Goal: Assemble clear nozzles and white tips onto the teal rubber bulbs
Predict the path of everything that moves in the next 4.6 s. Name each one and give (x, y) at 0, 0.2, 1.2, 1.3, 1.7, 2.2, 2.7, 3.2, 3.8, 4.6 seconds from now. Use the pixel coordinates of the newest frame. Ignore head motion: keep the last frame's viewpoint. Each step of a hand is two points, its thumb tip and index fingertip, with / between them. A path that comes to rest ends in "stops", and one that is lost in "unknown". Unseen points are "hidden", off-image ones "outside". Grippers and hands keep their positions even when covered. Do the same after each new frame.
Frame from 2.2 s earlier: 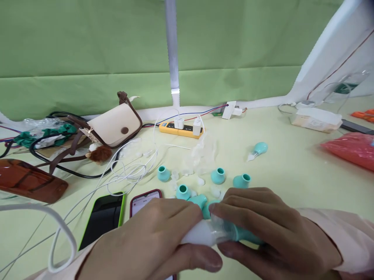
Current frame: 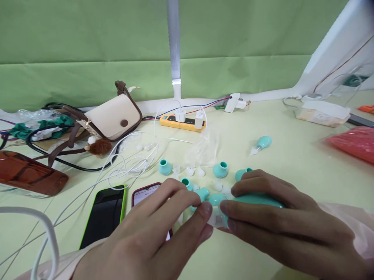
teal rubber bulb: hidden hidden (231, 209) (232, 210) (235, 208) (247, 209) (244, 208) (236, 209) (232, 209) (226, 205)
clear plastic nozzle: (217, 216) (217, 214) (201, 203) (201, 203) (203, 203) (208, 203) (209, 201) (203, 201) (203, 203) (205, 205)
left hand: (203, 221)/(212, 217) (197, 218)/(206, 223) (193, 204)/(199, 216) (190, 209)/(199, 219) (183, 218)/(194, 217) (196, 213)/(208, 191) (194, 214)/(205, 211) (192, 204)/(204, 214) (183, 217)/(189, 224) (208, 217)/(220, 194)

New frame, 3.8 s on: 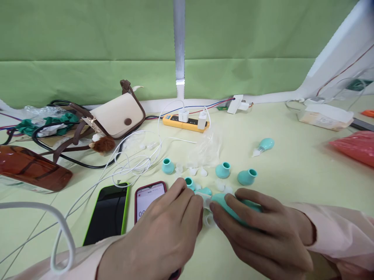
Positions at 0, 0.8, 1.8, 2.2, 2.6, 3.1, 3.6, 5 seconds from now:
teal rubber bulb: (237, 208) (232, 203) (218, 216) (217, 213) (215, 207) (208, 201) (203, 180) (244, 156)
clear plastic nozzle: (207, 201) (212, 202) (207, 198) (203, 192) (202, 189) (191, 181) (182, 170) (170, 183)
small white valve cap: hidden (222, 200) (216, 202) (214, 195) (215, 188) (222, 166) hidden hidden
left hand: (188, 215)/(193, 222) (214, 214)/(227, 192) (208, 208)/(225, 204) (205, 202)/(221, 200) (207, 199)/(214, 200) (199, 188)/(206, 184) (194, 180)/(194, 170) (163, 184)/(166, 181)
right hand: (232, 239)/(237, 240) (235, 222)/(233, 206) (221, 211)/(223, 212) (222, 202)/(216, 202) (221, 196)/(219, 200) (220, 172)/(221, 176) (218, 170)/(205, 153) (242, 163)/(235, 157)

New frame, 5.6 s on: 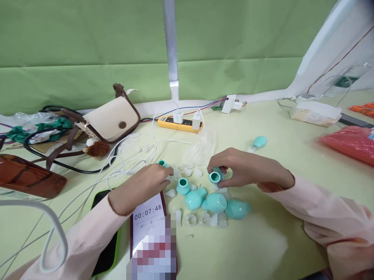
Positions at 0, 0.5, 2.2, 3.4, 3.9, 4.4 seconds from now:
teal rubber bulb: (260, 142) (260, 142) hidden (242, 170) (227, 180) (233, 230)
teal rubber bulb: (216, 176) (208, 172) (208, 179) stops
clear plastic nozzle: (254, 149) (254, 149) hidden (213, 169) (201, 178) (206, 197)
left hand: (169, 178)/(171, 180) (164, 176)/(173, 160) (168, 169)/(178, 160) (186, 178)/(179, 194) (185, 185)/(192, 178) (199, 213)/(198, 217)
right hand: (220, 184)/(214, 179) (213, 172)/(211, 174) unknown

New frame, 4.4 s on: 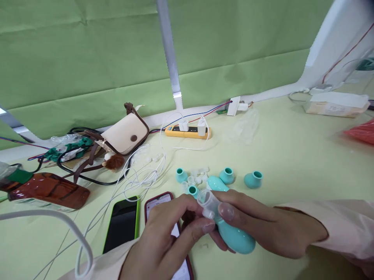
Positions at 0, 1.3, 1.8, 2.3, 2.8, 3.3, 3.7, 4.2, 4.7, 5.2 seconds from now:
teal rubber bulb: (237, 236) (234, 234) (237, 235) (235, 240) (243, 248) (246, 252) (256, 255) (258, 252) (230, 263) (229, 267)
clear plastic nozzle: (209, 205) (206, 196) (207, 199) (204, 207) (203, 210) (204, 213) (209, 217) (210, 218) (207, 226) (210, 228)
small white valve cap: (208, 214) (204, 201) (205, 201) hidden hidden hidden (212, 226) (215, 222) (220, 232) (220, 229)
left hand: (207, 220)/(207, 225) (190, 213)/(204, 208) (185, 243)/(211, 218) (189, 247)/(200, 239) (193, 252)/(200, 242) (201, 246)/(198, 248) (193, 237)/(209, 231) (223, 236)/(225, 207) (218, 252)/(223, 222) (217, 255)/(226, 221)
right hand: (218, 205)/(232, 245) (207, 190)/(217, 234) (208, 188)/(221, 239) (200, 200)/(225, 243) (202, 209)/(231, 249) (205, 211)/(231, 250) (212, 203)/(234, 262) (215, 199)/(237, 278) (228, 245)/(216, 230) (230, 239)/(220, 242)

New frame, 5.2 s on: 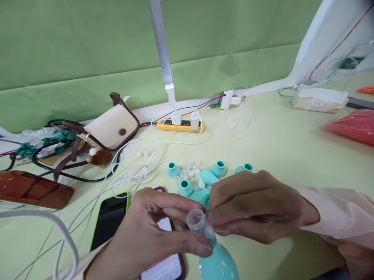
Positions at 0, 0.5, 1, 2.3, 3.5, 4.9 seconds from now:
teal rubber bulb: (219, 264) (217, 259) (201, 241) (219, 225) (219, 151) (223, 155)
clear plastic nozzle: (200, 225) (195, 218) (178, 213) (192, 225) (155, 175) (162, 180)
left hand: (207, 250)/(217, 217) (208, 240)/(210, 207) (189, 227)/(190, 206) (209, 236)/(187, 241) (160, 179)/(161, 170) unknown
right hand: (220, 235)/(210, 238) (223, 234)/(214, 242) (208, 188)/(210, 192) (202, 264)/(224, 236) (222, 152)/(218, 150) (226, 159)/(220, 156)

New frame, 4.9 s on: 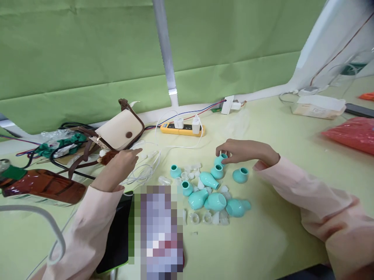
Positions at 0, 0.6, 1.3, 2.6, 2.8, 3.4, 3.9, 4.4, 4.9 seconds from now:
teal rubber bulb: (209, 180) (209, 180) (209, 180) (205, 176) (203, 173) (206, 171) (204, 176) (204, 165) (205, 162)
teal rubber bulb: (186, 188) (186, 188) (186, 188) (197, 193) (198, 189) (192, 171) (191, 178) stops
teal rubber bulb: (217, 171) (217, 171) (217, 171) (217, 171) (217, 171) (217, 171) (217, 171) (216, 164) (216, 162)
teal rubber bulb: (198, 199) (198, 199) (198, 199) (211, 183) (208, 178) (197, 183) (202, 190) (203, 173) (207, 170)
teal rubber bulb: (216, 201) (216, 201) (216, 201) (207, 247) (203, 243) (191, 230) (181, 218) (196, 213) (185, 184)
teal rubber bulb: (238, 207) (238, 207) (238, 207) (236, 195) (236, 190) (231, 179) (229, 186) (229, 186) hidden
right hand: (224, 162)/(219, 159) (220, 160)/(234, 161) (216, 165)/(209, 157) (215, 223)/(204, 223) (211, 211)/(209, 213) (211, 193)/(207, 194) (202, 229)/(196, 226) (205, 197)/(201, 196) (212, 189)/(207, 191)

